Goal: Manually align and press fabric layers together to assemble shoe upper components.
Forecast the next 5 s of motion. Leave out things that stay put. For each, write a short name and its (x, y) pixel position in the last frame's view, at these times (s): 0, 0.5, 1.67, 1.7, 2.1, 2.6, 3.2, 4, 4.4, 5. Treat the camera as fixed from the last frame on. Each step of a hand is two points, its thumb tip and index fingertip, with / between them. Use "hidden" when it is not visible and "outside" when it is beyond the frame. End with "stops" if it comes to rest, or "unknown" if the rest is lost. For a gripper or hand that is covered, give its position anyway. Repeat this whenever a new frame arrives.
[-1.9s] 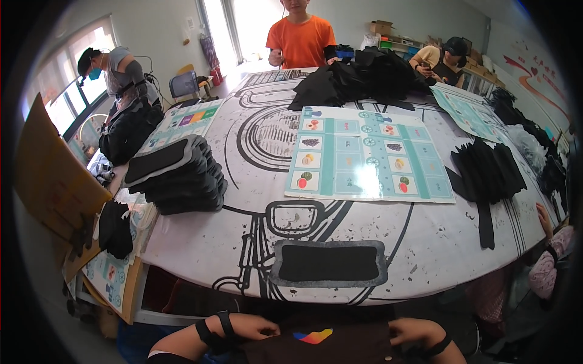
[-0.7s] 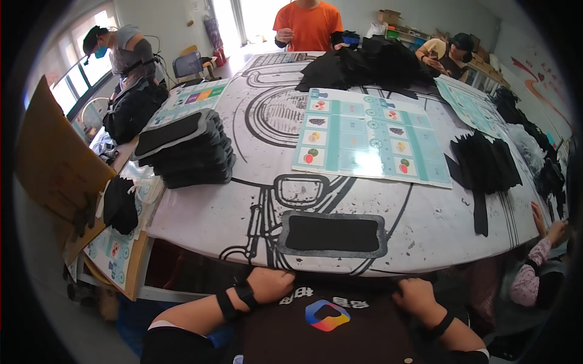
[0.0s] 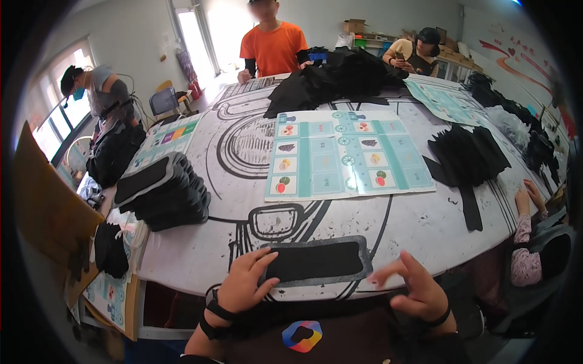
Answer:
black fabric piece with grey border: (316, 261) (313, 263) (308, 266) (308, 266) (308, 265) (308, 265) (309, 266) (309, 264) (306, 266) (295, 282)
left hand: (274, 282)/(274, 259) (277, 279)/(270, 249) (272, 283)/(264, 259) (272, 283)/(265, 259) (270, 283)/(264, 262) (287, 304)/(276, 269) (285, 294)/(273, 258) (274, 284)/(271, 267) (280, 289)/(273, 270) (251, 284)/(222, 257)
right hand: (385, 305)/(399, 248) (371, 322)/(370, 244) (357, 268)/(359, 246) (357, 268)/(359, 248) (358, 269)/(359, 254) (347, 285)/(348, 259) (346, 283)/(351, 248) (344, 291)/(345, 269) (354, 272)/(347, 265) (338, 279)/(353, 246)

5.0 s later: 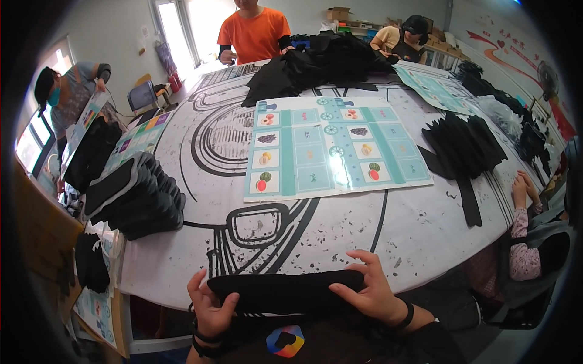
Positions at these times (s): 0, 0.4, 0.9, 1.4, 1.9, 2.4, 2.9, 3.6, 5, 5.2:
black fabric piece with grey border: (285, 291) (291, 286) (292, 288) (292, 290) (292, 289) (304, 277) (287, 281) (285, 287) (100, 159) (96, 161)
left hand: (236, 298)/(202, 270) (254, 301)/(241, 281) (315, 323)/(307, 285) (287, 314)/(267, 273) (259, 300)/(239, 265) (313, 308)/(310, 237) (311, 321)/(328, 265) (195, 300)/(235, 262) (70, 182)/(71, 178) (67, 189)/(69, 185)
right hand: (334, 291)/(349, 254) (327, 292)/(339, 249) (329, 287)/(337, 250) (329, 284)/(342, 254) (330, 285)/(345, 257) (333, 282)/(349, 248) (330, 288)/(345, 256) (348, 317)/(354, 321) (369, 283)/(377, 269) (366, 285)/(373, 270)

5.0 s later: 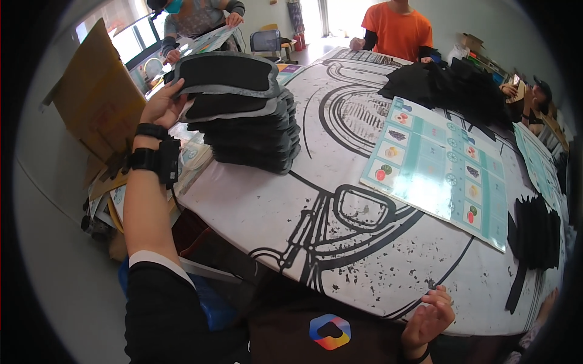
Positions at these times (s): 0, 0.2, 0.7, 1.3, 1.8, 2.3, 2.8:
black fabric piece with grey border: (225, 73) (219, 73) (207, 99) (231, 97) (233, 98) (292, 62) (292, 62)
left hand: (180, 79)/(182, 77) (173, 85)/(176, 83) (173, 105)/(168, 98) (198, 128)/(204, 101) (204, 127)/(206, 93) (142, 282)/(170, 198) unknown
right hand: (422, 310)/(439, 300) (419, 311)/(436, 300) (404, 305)/(421, 298) (407, 306)/(421, 299) (402, 307)/(415, 298) (446, 357)/(446, 361) unknown

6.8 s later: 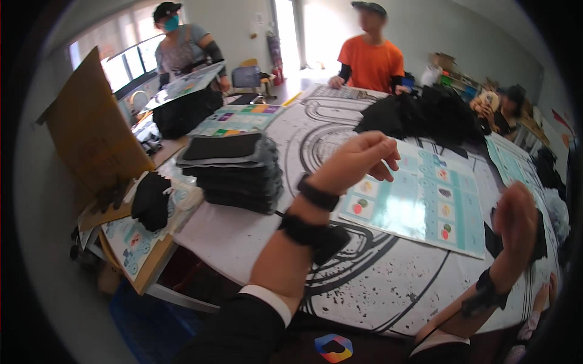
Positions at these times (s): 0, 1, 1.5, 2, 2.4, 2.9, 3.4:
teal laminated fruit picture sheet: (421, 194) (436, 194) (461, 157) (484, 140) (469, 119) (309, 66) (167, 99)
left hand: (391, 142)/(395, 156) (386, 136)/(387, 145) (391, 141)/(392, 149) (398, 215)/(382, 208) (429, 172)/(412, 151) (228, 99)/(235, 84) (201, 107)/(192, 111)
right hand: (515, 192)/(504, 204) (479, 227)/(482, 228) (531, 215)/(536, 199) (516, 247)/(527, 234) (509, 228)/(517, 210) (453, 213)/(443, 209) (411, 228)/(405, 232)

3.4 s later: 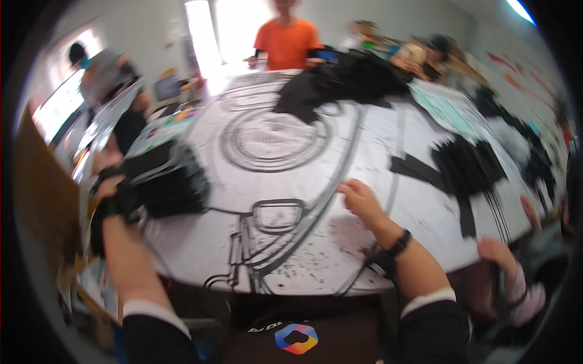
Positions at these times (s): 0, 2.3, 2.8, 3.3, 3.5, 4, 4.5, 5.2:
teal laminated fruit picture sheet: (102, 132) hidden (125, 117) (122, 140) (107, 154) (163, 136) stops
right hand: (344, 188)/(341, 193) (497, 141)/(497, 138) (355, 218)/(353, 207) (437, 161)/(431, 153) (389, 195)/(388, 178) (382, 202)/(381, 184) (380, 200)/(379, 182) (428, 178)/(422, 164)

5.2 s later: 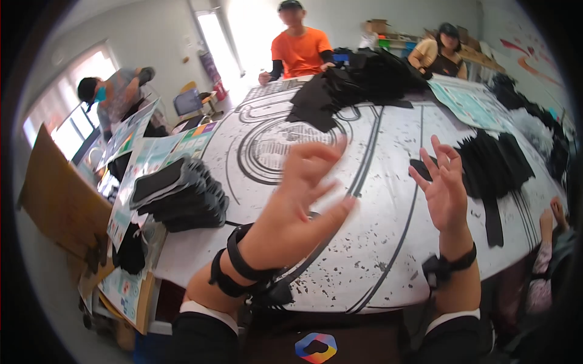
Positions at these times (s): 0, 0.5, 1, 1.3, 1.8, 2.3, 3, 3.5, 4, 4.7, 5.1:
left hand: (345, 219)/(334, 175) (356, 238)/(355, 234) (349, 264)/(344, 257) (356, 246)/(362, 222) (304, 194)/(303, 176) (294, 217)/(295, 213) (291, 226)/(293, 204) (305, 244)/(308, 204) (286, 210)/(283, 191) (278, 209)/(275, 196) (280, 208)/(278, 196)
right hand: (450, 186)/(443, 169) (453, 157)/(465, 137) (409, 198)/(416, 193) (405, 199)/(405, 157) (393, 201)/(391, 175) (379, 217)/(374, 214) (379, 243)/(378, 192) (368, 211)/(369, 169) (453, 125)/(448, 122) (454, 123)/(462, 121) (465, 113)/(465, 123)

